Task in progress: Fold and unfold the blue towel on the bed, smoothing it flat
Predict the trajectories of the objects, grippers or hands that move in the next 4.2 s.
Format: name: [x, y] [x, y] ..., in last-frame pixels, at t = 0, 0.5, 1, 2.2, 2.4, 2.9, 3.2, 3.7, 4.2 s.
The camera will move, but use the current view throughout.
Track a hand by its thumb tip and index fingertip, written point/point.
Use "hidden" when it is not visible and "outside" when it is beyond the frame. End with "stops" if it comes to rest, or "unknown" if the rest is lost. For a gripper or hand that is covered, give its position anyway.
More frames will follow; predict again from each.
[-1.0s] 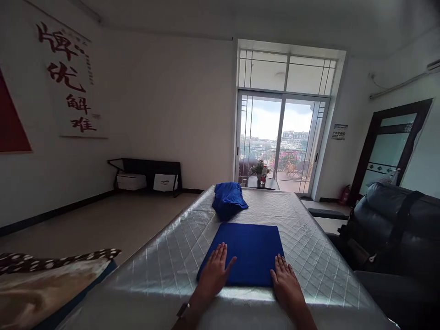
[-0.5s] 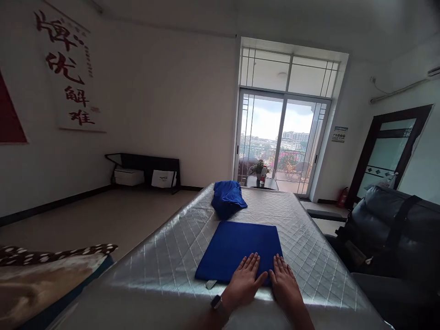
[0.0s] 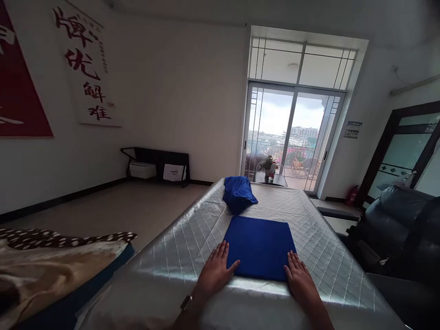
left hand: [239, 261]/[228, 244] [241, 265]/[228, 244] [241, 266]/[227, 244] [285, 252]/[281, 241] [263, 245]/[256, 235] [240, 243]/[232, 232] [239, 243]/[231, 232] [240, 243]/[232, 232] [254, 239]/[245, 227]
right hand: [287, 269]/[287, 255] [288, 268]/[287, 254] [283, 252]/[285, 241] [287, 252]/[286, 241] [286, 251]/[287, 241] [286, 252]/[287, 241] [284, 247]/[285, 237] [279, 231]/[284, 224] [279, 231]/[284, 224]

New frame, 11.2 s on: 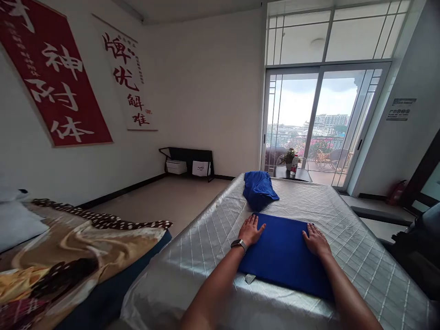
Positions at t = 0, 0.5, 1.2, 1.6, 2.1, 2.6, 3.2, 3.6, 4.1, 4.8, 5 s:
left hand: [265, 224]/[258, 217] [265, 225]/[257, 217] [277, 227]/[271, 217] [310, 247]/[305, 236] [267, 237]/[258, 226] [267, 237]/[258, 226] [271, 236]/[260, 225] [323, 266]/[319, 250] [270, 251]/[263, 237] [264, 251]/[257, 235] [262, 250]/[256, 236]
right hand: [304, 232]/[309, 225] [306, 240]/[308, 231] [306, 244]/[309, 234] [308, 245]/[309, 235] [306, 244]/[309, 234] [307, 250]/[309, 238] [305, 258]/[310, 246] [309, 265]/[308, 247] [307, 259]/[310, 246] [306, 273]/[313, 258] [306, 273]/[314, 259]

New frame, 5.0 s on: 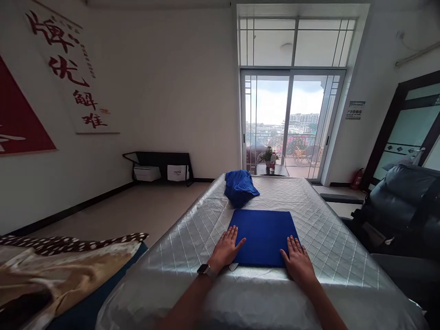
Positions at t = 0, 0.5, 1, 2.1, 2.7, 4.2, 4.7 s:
left hand: [244, 240]/[237, 229] [290, 255]/[286, 239] [251, 253]/[242, 238] [247, 256]/[234, 236] [249, 258]/[233, 237] [251, 225]/[241, 219] unknown
right hand: [282, 251]/[288, 239] [285, 254]/[286, 240] [282, 251]/[288, 239] [282, 252]/[288, 239] [282, 234]/[286, 225] unknown

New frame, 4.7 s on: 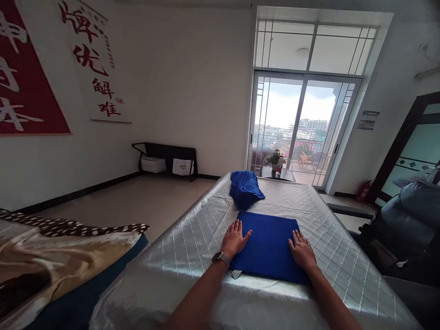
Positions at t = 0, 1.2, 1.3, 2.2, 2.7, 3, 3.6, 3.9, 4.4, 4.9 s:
right hand: [290, 241]/[294, 232] [285, 226]/[290, 219] stops

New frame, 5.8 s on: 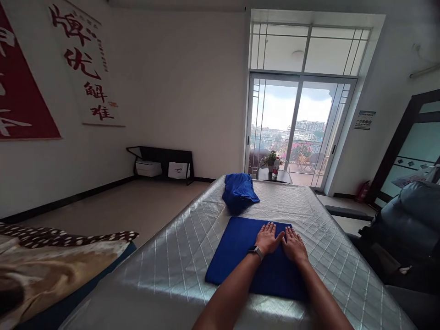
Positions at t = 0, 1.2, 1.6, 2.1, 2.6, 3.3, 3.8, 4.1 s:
left hand: [281, 234]/[277, 226] [246, 226]/[239, 219] [246, 226]/[239, 219] [246, 226]/[239, 219] [246, 226]/[239, 219] [280, 237]/[278, 229] [270, 231]/[268, 223] [243, 224]/[237, 218]

